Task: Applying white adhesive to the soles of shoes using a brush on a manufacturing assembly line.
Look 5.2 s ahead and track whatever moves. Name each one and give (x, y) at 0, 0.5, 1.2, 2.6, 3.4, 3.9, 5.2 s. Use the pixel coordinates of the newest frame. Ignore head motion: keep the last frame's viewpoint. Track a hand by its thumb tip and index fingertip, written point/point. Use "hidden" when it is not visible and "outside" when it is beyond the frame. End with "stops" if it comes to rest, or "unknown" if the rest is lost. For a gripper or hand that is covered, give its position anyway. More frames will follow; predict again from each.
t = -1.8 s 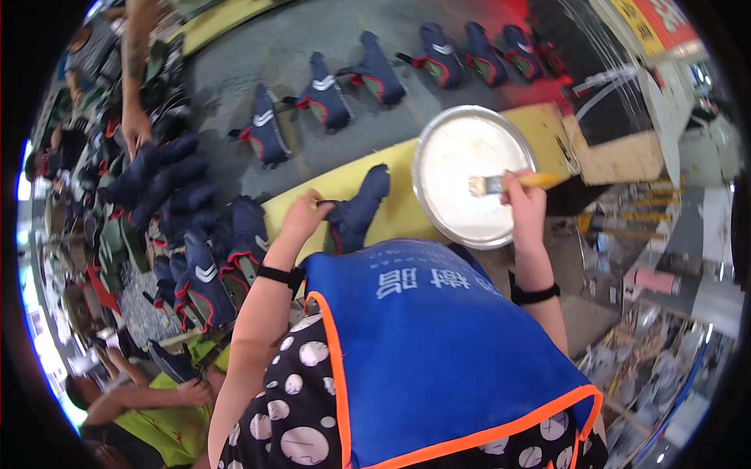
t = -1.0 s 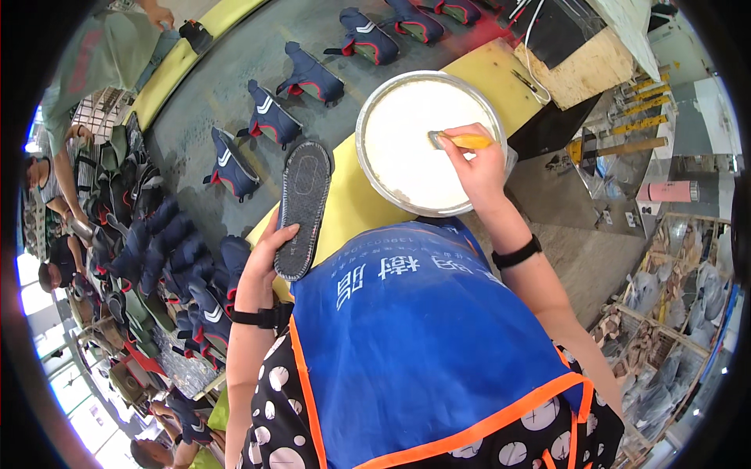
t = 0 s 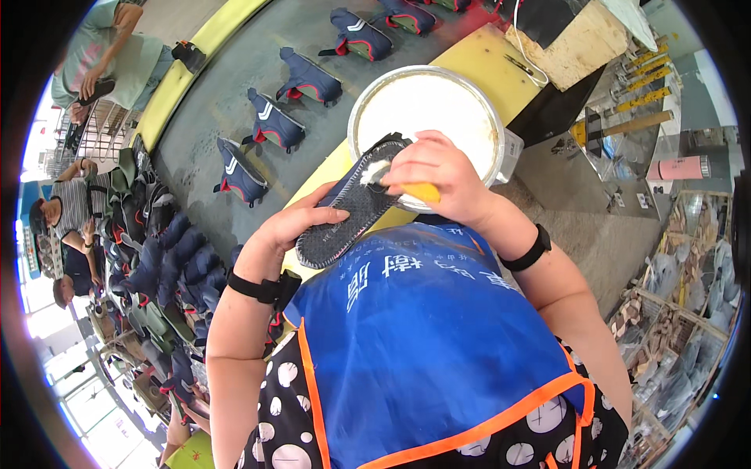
yellow-handled glue brush: (402, 184) (413, 154) (409, 162) (395, 149) (408, 135) (372, 170) (399, 147)
navy shoe with red trim: (352, 204) (350, 213) (342, 194) (349, 223) (334, 214) (330, 211) (237, 189)
left hand: (346, 215)/(353, 190) (333, 228)/(346, 199) (330, 222)/(331, 183) (310, 244)/(342, 221) (304, 248)/(317, 209) (299, 242)/(306, 201) (236, 193)/(215, 197)
right hand: (396, 190)/(395, 182) (396, 173)/(398, 163) (391, 158)/(407, 165) (384, 164)/(383, 154) (384, 147)/(393, 142) (357, 172)/(369, 175) (396, 134)/(403, 142)

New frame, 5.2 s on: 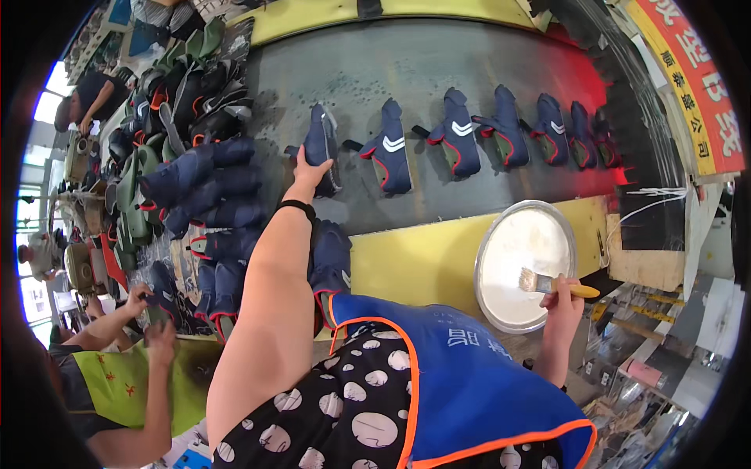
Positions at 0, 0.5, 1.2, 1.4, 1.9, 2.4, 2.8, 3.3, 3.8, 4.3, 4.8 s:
yellow-handled glue brush: (556, 286) (541, 261) (363, 129) (347, 114) (357, 121) (525, 199) (566, 260) (566, 280) (566, 272) stops
navy shoe with red trim: (320, 150) (324, 148) (352, 139) stops
navy shoe with red trim: (331, 258) (331, 258) (331, 258) (331, 258) (331, 258) (331, 258) (361, 255) (381, 255) (373, 251) (378, 254) (382, 253)
left hand: (332, 162)/(301, 143) (323, 188)/(308, 171) (314, 316)/(308, 294) (311, 314)/(306, 289) (322, 300)/(319, 279) (339, 299)/(313, 292) (371, 281)/(339, 262) (362, 272)/(342, 246) (372, 285)/(336, 251) (374, 282)/(344, 247) (379, 289)/(354, 240)
right hand: (562, 277)/(560, 285) (548, 252)/(543, 258) (359, 132)/(364, 126) (344, 118)/(347, 112) (357, 121)/(357, 115) (542, 199)/(525, 188) (575, 262)/(565, 253) (571, 276)/(567, 273) (571, 266)/(567, 265) stops

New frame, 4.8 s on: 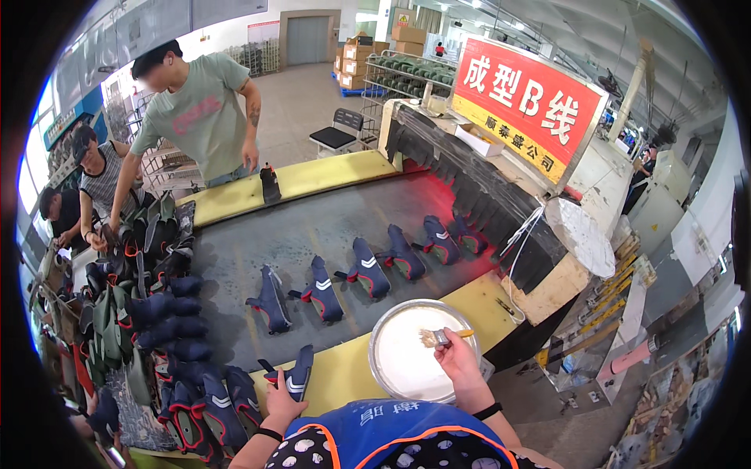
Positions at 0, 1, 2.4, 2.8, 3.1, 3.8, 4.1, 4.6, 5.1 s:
yellow-handled glue brush: (446, 337) (452, 345) (434, 353) (433, 350) (430, 352) (417, 369) (435, 339) (406, 351) (402, 352)
navy shoe with red trim: (297, 373) (290, 366) (365, 383) (361, 388) (358, 386) (358, 374) (360, 380) (352, 391) (352, 392)
left hand: (306, 405)/(277, 369) (287, 374)/(298, 375) (359, 387)/(369, 374) (350, 387)/(365, 380) (345, 389)/(359, 376) (347, 386)/(353, 360) (348, 394)/(355, 359) (339, 386)/(352, 382) (338, 388)/(356, 379)
right hand: (447, 330)/(443, 332) (451, 340)/(448, 341) (426, 360)/(429, 354) (418, 355)/(422, 352) (421, 351)/(426, 351) (407, 364)/(413, 372) (424, 337)/(432, 341) (395, 357)/(396, 350) (397, 356)/(398, 349)

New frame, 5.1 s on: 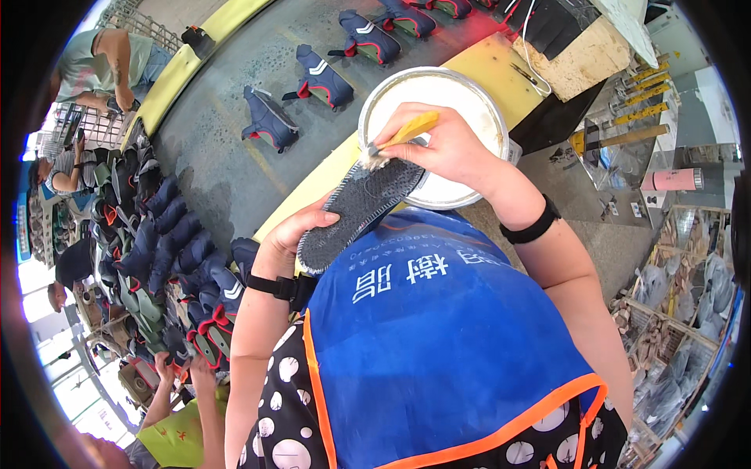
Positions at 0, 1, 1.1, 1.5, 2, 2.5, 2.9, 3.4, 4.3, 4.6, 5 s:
yellow-handled glue brush: (400, 137) (482, 116) (482, 117) (452, 97) (408, 92) (449, 115) (437, 109) (486, 121) (451, 137) (480, 118) (487, 111)
navy shoe with red trim: (359, 211) (252, 161) (252, 160) (250, 143) (255, 134) stops
navy shoe with red trim: hidden (160, 233) (160, 233) (160, 233) (153, 236) (163, 230) (274, 189) (317, 203) (296, 206) (346, 190) (367, 189)
left hand: (332, 216)/(358, 193) (254, 165)/(235, 169) (254, 164)/(234, 167) (259, 160)/(252, 166) (143, 255)/(136, 266) (136, 246)/(136, 253) (229, 211)/(232, 215) (325, 223)/(274, 209) (285, 215)/(294, 196) (338, 201)/(338, 167) (361, 195)/(370, 172)
right hand: (394, 145)/(393, 136) (473, 104)/(480, 113) (474, 104)/(481, 114) (445, 84)/(451, 93) (401, 81)/(409, 90) (441, 103)/(448, 112) (428, 99)/(437, 108) (480, 112)/(485, 123) (442, 143)/(450, 137) (468, 113)/(469, 117) (479, 106)/(478, 107)

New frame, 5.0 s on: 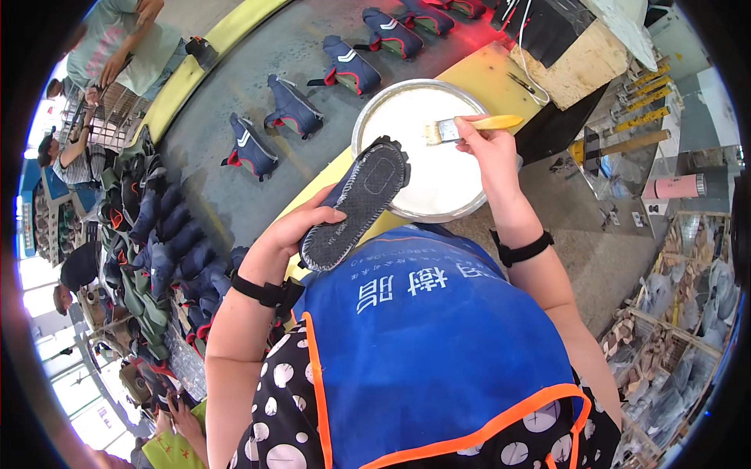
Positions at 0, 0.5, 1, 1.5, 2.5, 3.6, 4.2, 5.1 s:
yellow-handled glue brush: (469, 127) (429, 144) (413, 181) (409, 122) (413, 155) (405, 140) (364, 151) (480, 106)
navy shoe with red trim: (354, 205) (357, 209) (346, 195) (348, 212) (334, 208) (333, 213) (322, 200) (243, 166)
left hand: (340, 215)/(353, 190) (335, 221)/(355, 188) (333, 213)/(332, 173) (325, 225)/(345, 191) (313, 226)/(328, 186) (308, 233)/(324, 189) (303, 218)/(314, 183) (255, 168)/(230, 175)
right hand: (461, 122)/(461, 123) (417, 157)/(418, 148) (392, 180)/(409, 182) (388, 126)/(396, 125) (396, 152)/(412, 159) (387, 142)/(401, 145) (348, 154)/(362, 160) (472, 94)/(476, 103)

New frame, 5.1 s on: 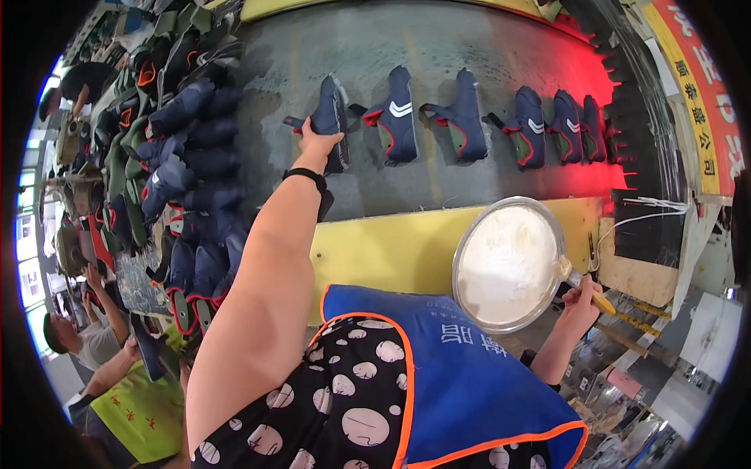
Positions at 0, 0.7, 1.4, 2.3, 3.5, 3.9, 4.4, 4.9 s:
yellow-handled glue brush: (586, 288) (566, 228) (541, 264) (558, 292) (550, 313) (553, 300) (533, 302) (548, 279)
navy shoe with red trim: (329, 122) (343, 112) stops
navy shoe with red trim: hidden (231, 306) (330, 302) (499, 345) (507, 338) (510, 344) (472, 340) (465, 326)
left hand: (341, 136)/(306, 118) (265, 303)/(233, 293) (329, 301)/(310, 265) (445, 330)/(450, 286) (451, 327)/(457, 279) (451, 333)/(462, 277) (424, 297)/(426, 294) (404, 286)/(413, 289)
right hand: (589, 276)/(585, 284) (570, 218)/(568, 226) (543, 257)/(541, 254) (561, 290)/(557, 284) (546, 305)/(545, 310) (548, 292)/(545, 302) (523, 297)/(530, 298) (537, 278)/(540, 273)

